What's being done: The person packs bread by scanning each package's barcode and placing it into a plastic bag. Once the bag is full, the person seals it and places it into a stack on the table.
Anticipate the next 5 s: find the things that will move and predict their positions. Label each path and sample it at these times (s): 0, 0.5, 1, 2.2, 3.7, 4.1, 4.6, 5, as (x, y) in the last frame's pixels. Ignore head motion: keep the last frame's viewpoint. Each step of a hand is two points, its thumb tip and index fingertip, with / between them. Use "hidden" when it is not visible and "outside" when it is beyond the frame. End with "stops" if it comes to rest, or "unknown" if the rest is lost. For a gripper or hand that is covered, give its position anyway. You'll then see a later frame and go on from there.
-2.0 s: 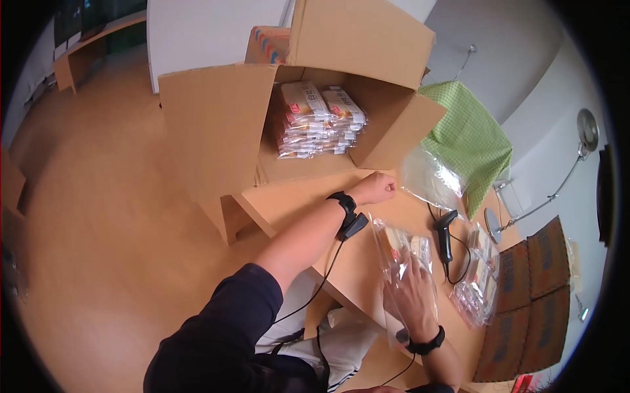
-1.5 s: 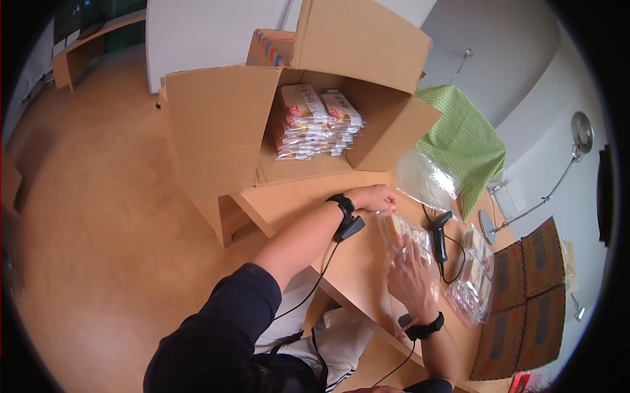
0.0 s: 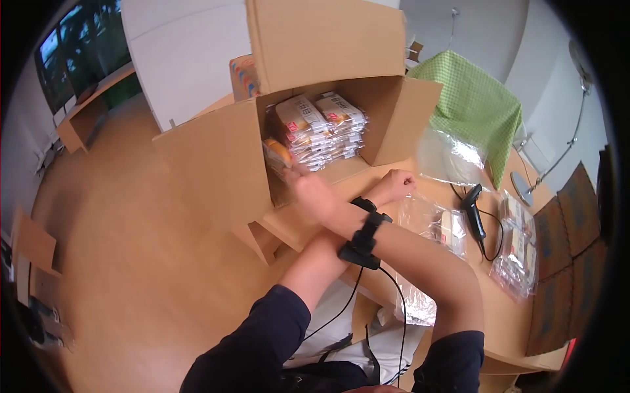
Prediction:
clear plastic bag: (428, 251) (430, 247) (429, 256) (427, 256) (428, 238) (432, 240) (439, 243) (444, 241)
wrapped bread slice: (277, 155) (274, 141) (269, 157) stops
wrapped bread slice: (449, 229) (449, 229) (449, 229) (452, 231) (277, 163) (274, 149) (275, 154) (275, 154)
left hand: (414, 185)/(412, 185) (415, 186)/(412, 188) (414, 185)/(413, 187) (413, 187)/(411, 187) (415, 187)/(412, 188) (414, 188)/(412, 189) (416, 188)/(414, 189) (418, 202)/(415, 197)
right hand: (300, 189)/(286, 167) (290, 174)/(279, 154) (313, 203)/(291, 178) (426, 282)/(438, 255) (301, 198)/(285, 179) (287, 174)/(277, 157) (292, 191)/(269, 163) (364, 229)/(346, 200)

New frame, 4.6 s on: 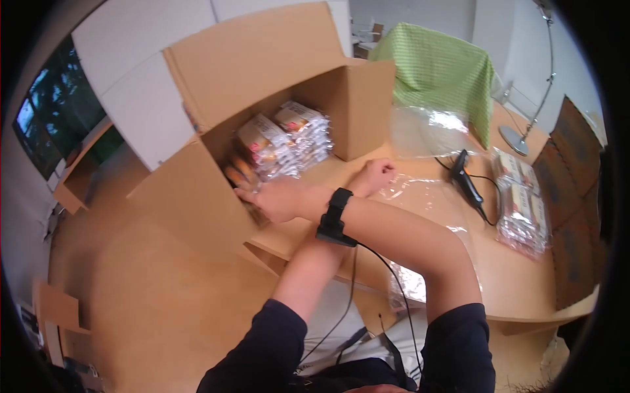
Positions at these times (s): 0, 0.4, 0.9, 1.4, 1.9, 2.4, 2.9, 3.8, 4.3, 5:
clear plastic bag: (433, 221) (437, 218) (441, 219) (445, 161) (439, 136) (438, 131) (428, 133) stops
left hand: (395, 171)/(394, 174) (401, 185)/(398, 181) (407, 173)/(410, 174) (395, 127)/(397, 129) (392, 140)/(397, 142) (401, 142)/(393, 139) (408, 140)/(388, 132) (396, 146)/(395, 147) stops
right hand: (268, 208)/(241, 187) (341, 228)/(316, 205) (414, 302)/(402, 297) (434, 277)/(420, 277) (436, 267)/(422, 268) (437, 266)/(423, 267) (437, 265)/(421, 266) (491, 228)/(488, 214) (498, 234)/(517, 203) (515, 227)/(513, 214)

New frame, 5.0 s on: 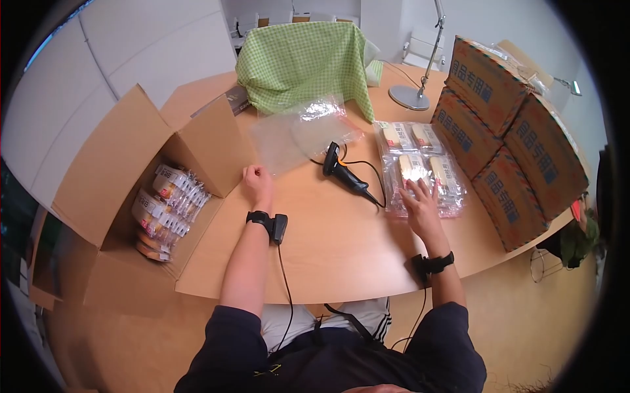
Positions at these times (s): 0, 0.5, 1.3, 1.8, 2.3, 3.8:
clear plastic bag: (419, 165) (423, 175) (399, 207) (377, 212) (286, 238) (288, 249)
wrapped bread slice: (411, 171) (415, 184) (393, 219) (360, 228) (291, 251) (299, 273)
wrapped bread slice: (443, 173) (443, 189) (428, 230) (406, 226) (313, 238) (254, 288)
wrapped bread slice: (423, 136) (420, 155) (407, 180) (379, 159) (274, 205) (271, 218)
wrapped bread slice: (395, 136) (390, 153) (368, 176) (327, 175) (246, 233) (252, 251)
left hand: (260, 167)/(261, 170) (285, 180)/(285, 179) (385, 219)/(399, 213) (349, 226)/(370, 221) (277, 228)/(306, 223) (243, 200)/(248, 201)
right hand: (409, 203)/(401, 191) (432, 196)/(432, 186) (392, 257)/(388, 248) (353, 293)/(347, 288) (320, 298)/(303, 291) (321, 294)/(301, 279)

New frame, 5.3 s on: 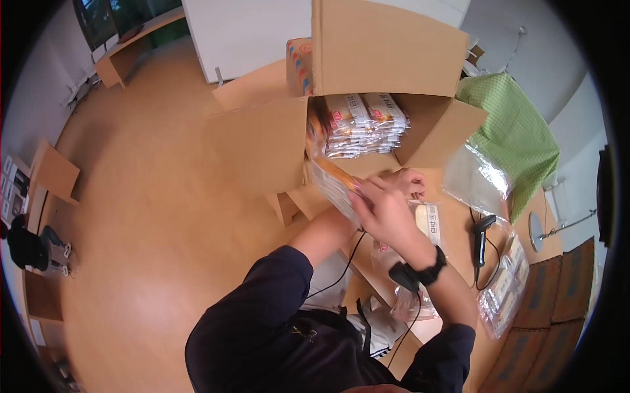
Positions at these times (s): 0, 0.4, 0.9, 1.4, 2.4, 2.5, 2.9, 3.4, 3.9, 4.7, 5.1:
wrapped bread slice: (336, 184) (315, 160) (307, 135) (313, 133) stops
wrapped bread slice: (444, 287) (444, 287) (444, 287) (444, 287) (437, 279) (435, 277) (438, 275) (431, 309) (412, 168) (388, 109) (388, 109)
right hand: (355, 199)/(356, 186) (325, 172)/(324, 165) (311, 162)/(310, 159) (421, 265)/(417, 253) (412, 316)/(418, 301) (406, 315)/(413, 300) (420, 299)/(438, 274) (427, 335)/(441, 307) (413, 199)/(426, 176) (393, 174)/(398, 159) (439, 344)/(434, 340)

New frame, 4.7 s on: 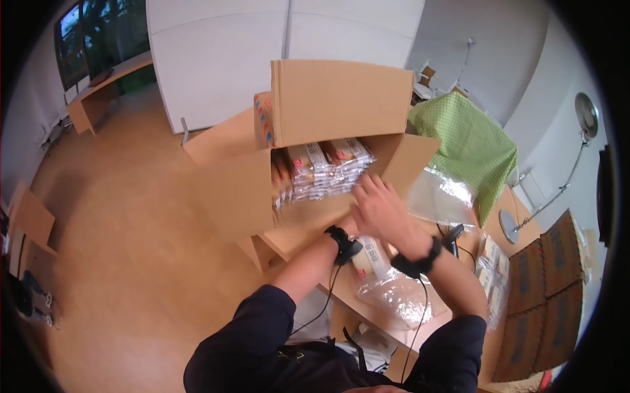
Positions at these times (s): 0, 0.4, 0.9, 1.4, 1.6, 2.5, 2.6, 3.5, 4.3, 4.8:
clear plastic bag: (394, 278) (396, 277) (395, 276) (393, 277) (393, 279) (394, 284) (395, 285) (380, 285) (376, 296) (378, 292)
wrapped bread slice: (399, 246) (399, 246) (399, 246) (399, 243) (404, 251) (343, 168) (331, 156) (308, 159) stops
left hand: (383, 218)/(388, 213) (388, 223)/(389, 221) (388, 225)/(388, 223) (388, 226)/(388, 222) (387, 227)/(388, 224) (388, 221)/(390, 217) (386, 218)/(387, 214) (393, 220)/(392, 220) (393, 224)/(391, 226) (394, 223)/(392, 225)
right hand: (356, 209)/(360, 195) (433, 347)/(427, 345) (405, 316)/(406, 296) (396, 278)/(401, 265) (406, 286)/(409, 269) (368, 212)/(361, 186) (340, 187)/(336, 162) (295, 172)/(297, 151) (290, 177)/(291, 152) (290, 172)/(293, 143)

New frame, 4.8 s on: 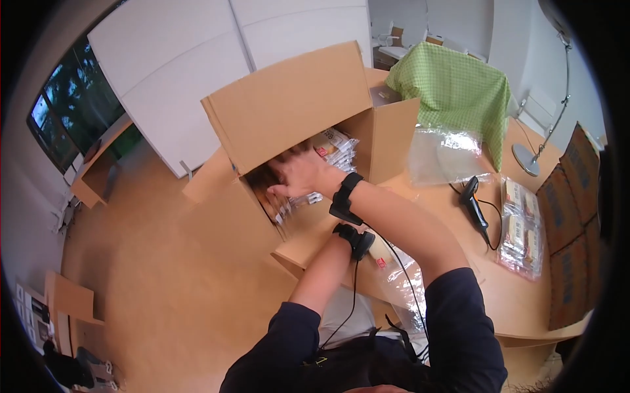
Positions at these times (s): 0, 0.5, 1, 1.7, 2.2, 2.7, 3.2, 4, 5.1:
clear plastic bag: (404, 275) (416, 268) (419, 264) (418, 257) (416, 255) (416, 248) (422, 261) (423, 245) (430, 245)
wrapped bread slice: (381, 253) (381, 253) (381, 253) (381, 253) (383, 247) (400, 260) (407, 247) (289, 169) (291, 162)
right hand: (274, 187)/(269, 158) (373, 228)/(372, 206) (451, 307)/(454, 306) (423, 291)/(420, 274) (406, 279)/(400, 269) (423, 298)/(423, 291) (442, 284)/(419, 261) (270, 199)/(265, 163) (455, 231)/(455, 209)

